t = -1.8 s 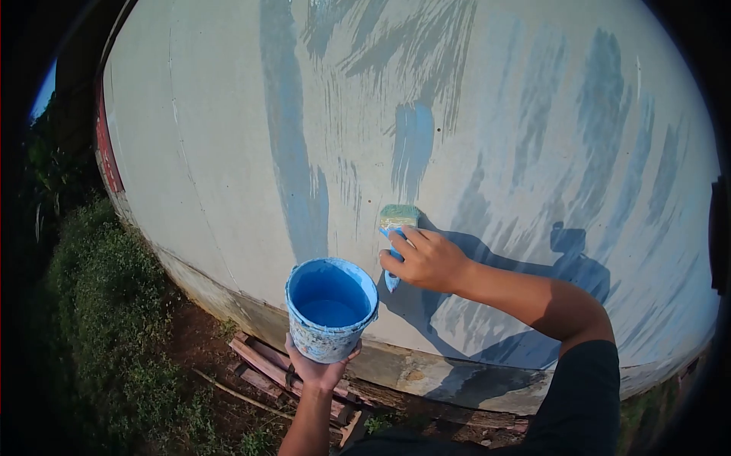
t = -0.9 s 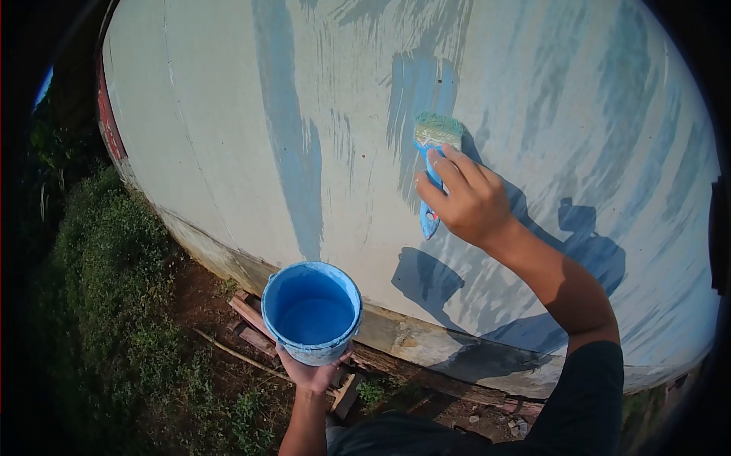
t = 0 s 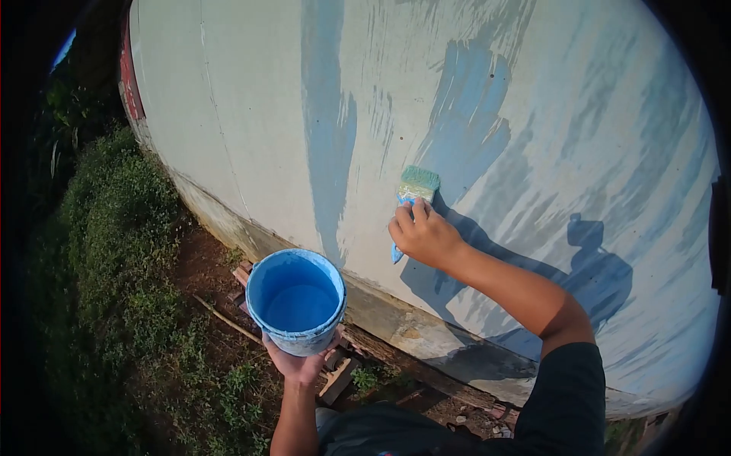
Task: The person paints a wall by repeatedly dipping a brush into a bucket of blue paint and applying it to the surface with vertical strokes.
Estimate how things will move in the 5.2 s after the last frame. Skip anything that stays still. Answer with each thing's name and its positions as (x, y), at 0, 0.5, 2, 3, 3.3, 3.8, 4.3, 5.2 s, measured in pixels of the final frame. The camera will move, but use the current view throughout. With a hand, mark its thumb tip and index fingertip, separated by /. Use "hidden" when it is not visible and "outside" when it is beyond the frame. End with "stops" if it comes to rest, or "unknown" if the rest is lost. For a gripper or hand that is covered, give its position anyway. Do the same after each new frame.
paint-spattered bucket of blue paint: (296, 302) (291, 284) (275, 233) (284, 224) (286, 227) (285, 236) (283, 264) (299, 313)
blue-handled paintbrush: (410, 204) (416, 107) (333, 115) (379, 19) (351, 115) (406, 63) (434, 127) (458, 205)
left hand: (263, 323)/(302, 297) (251, 299)/(289, 276) (233, 243)/(270, 230) (242, 231)/(278, 221) (242, 233)/(281, 225) (243, 234)/(283, 228) (237, 267)/(281, 256) (261, 325)/(303, 306)
right hand: (406, 219)/(408, 217) (417, 131)/(413, 129) (340, 134)/(333, 131) (391, 37)/(373, 25) (365, 131)/(352, 118) (407, 93)/(398, 82) (436, 159)/(422, 137) (446, 230)/(443, 226)

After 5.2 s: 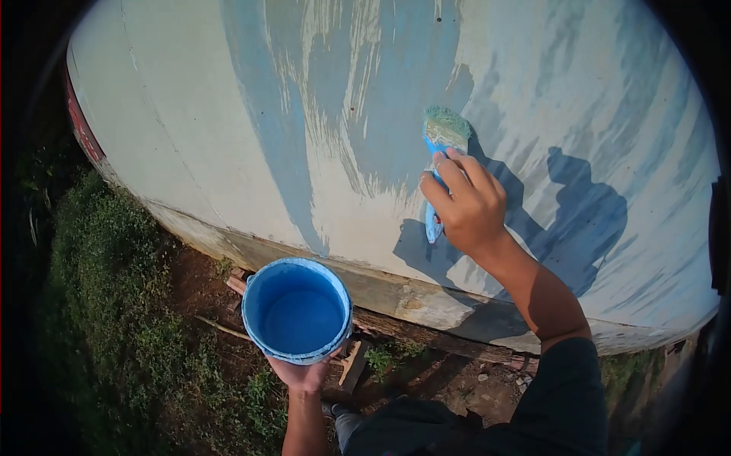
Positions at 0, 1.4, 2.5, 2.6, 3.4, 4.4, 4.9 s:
paint-spattered bucket of blue paint: (297, 311) (300, 333) (308, 331) (314, 329) (325, 318) (325, 267) (329, 240)
blue-handled paintbrush: (440, 157) (355, 323) (361, 316) (360, 322) (344, 356) (320, 266) (324, 200)
left hand: (261, 333)/(299, 303) (245, 360)/(264, 328) (263, 363)/(284, 332) (265, 360)/(287, 330) (278, 345)/(313, 315) (279, 290)/(313, 267) (283, 265)/(317, 240)
right hand: (432, 187)/(428, 184) (351, 324)/(352, 317) (373, 306)/(375, 300) (363, 321)/(364, 312) (355, 362)/(344, 356) (325, 284)/(320, 267) (324, 217)/(322, 201)

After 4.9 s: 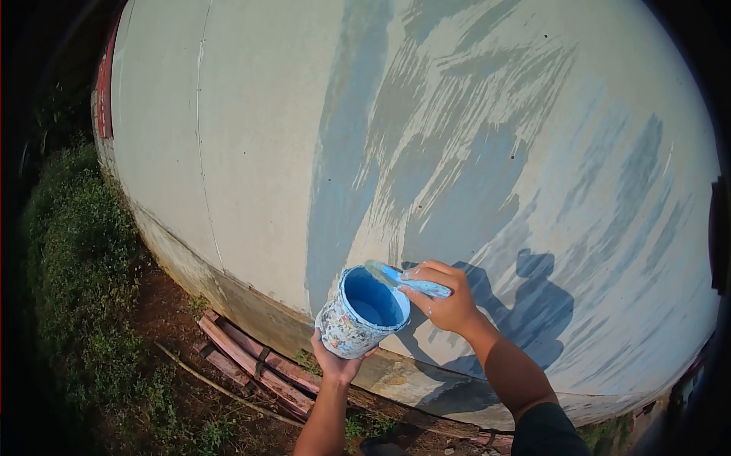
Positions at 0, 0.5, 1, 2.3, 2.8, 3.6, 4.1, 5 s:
paint-spattered bucket of blue paint: (362, 311) (341, 322) (295, 369) (317, 371) (330, 373) (328, 379) (322, 382) (300, 384)
blue-handled paintbrush: (403, 279) (397, 235) (373, 279) (406, 291) (408, 304) (407, 316) (385, 299) (348, 284)
left hand: (314, 326)/(348, 309) (295, 340)/(323, 323) (254, 390)/(277, 370) (276, 387)/(300, 369) (287, 382)/(313, 368) (288, 387)/(310, 373) (283, 393)/(307, 377) (260, 401)/(281, 380)
right hand: (400, 293)/(402, 279) (396, 246)/(399, 237) (373, 287)/(374, 278) (403, 301)/(407, 295) (407, 317)/(407, 311) (405, 332)/(400, 324) (385, 312)/(382, 304) (353, 299)/(342, 293)

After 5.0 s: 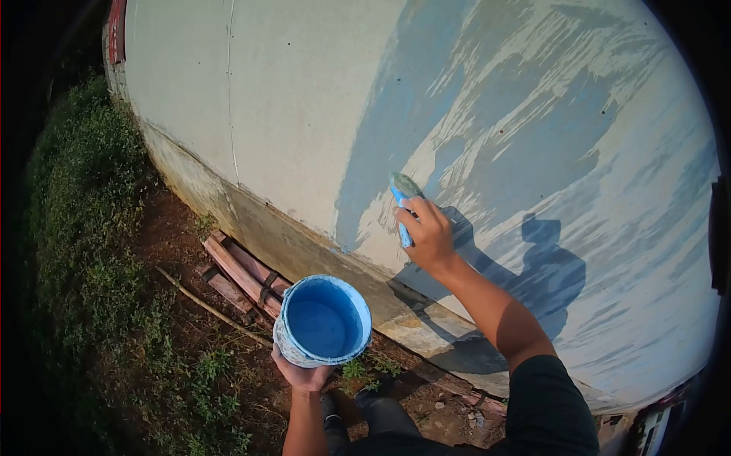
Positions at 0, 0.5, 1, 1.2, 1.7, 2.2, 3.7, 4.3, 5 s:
paint-spattered bucket of blue paint: (322, 321) (316, 323) (308, 322) (307, 320) (297, 326) (305, 325) (355, 328) (372, 329) (413, 311)
blue-handled paintbrush: (403, 204) (422, 186) (387, 219) (407, 246) (348, 336) (365, 346) (425, 343) (445, 342) (501, 289)
left hand: (273, 341)/(300, 315) (266, 344)/(293, 319) (260, 348)/(285, 318) (251, 346)/(280, 314) (236, 347)/(261, 310) (244, 350)/(272, 316) (295, 342)/(331, 317) (316, 340)/(352, 321) (364, 317)/(396, 305)
right hand: (405, 224)/(396, 214) (416, 207)/(411, 201) (380, 219)/(385, 213) (422, 233)/(425, 226) (340, 335)/(348, 326) (370, 351)/(377, 340) (425, 352)/(432, 340) (447, 354)/(456, 344) (499, 298)/(508, 292)

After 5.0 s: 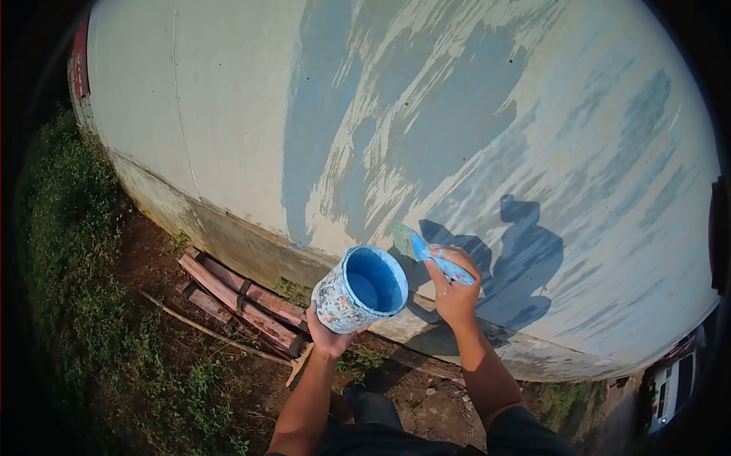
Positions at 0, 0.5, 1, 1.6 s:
paint-spattered bucket of blue paint: (360, 290) (348, 309) (333, 339) (347, 344)
blue-handled paintbrush: (426, 252) (420, 241) (408, 253) (436, 228)
left hand: (311, 300)/(344, 286) (301, 316)/(326, 302) (290, 348)/(309, 330) (305, 360)/(325, 340)
right hand: (427, 261)/(434, 253) (419, 252)/(422, 245) (405, 265)/(406, 257) (434, 238)/(439, 232)

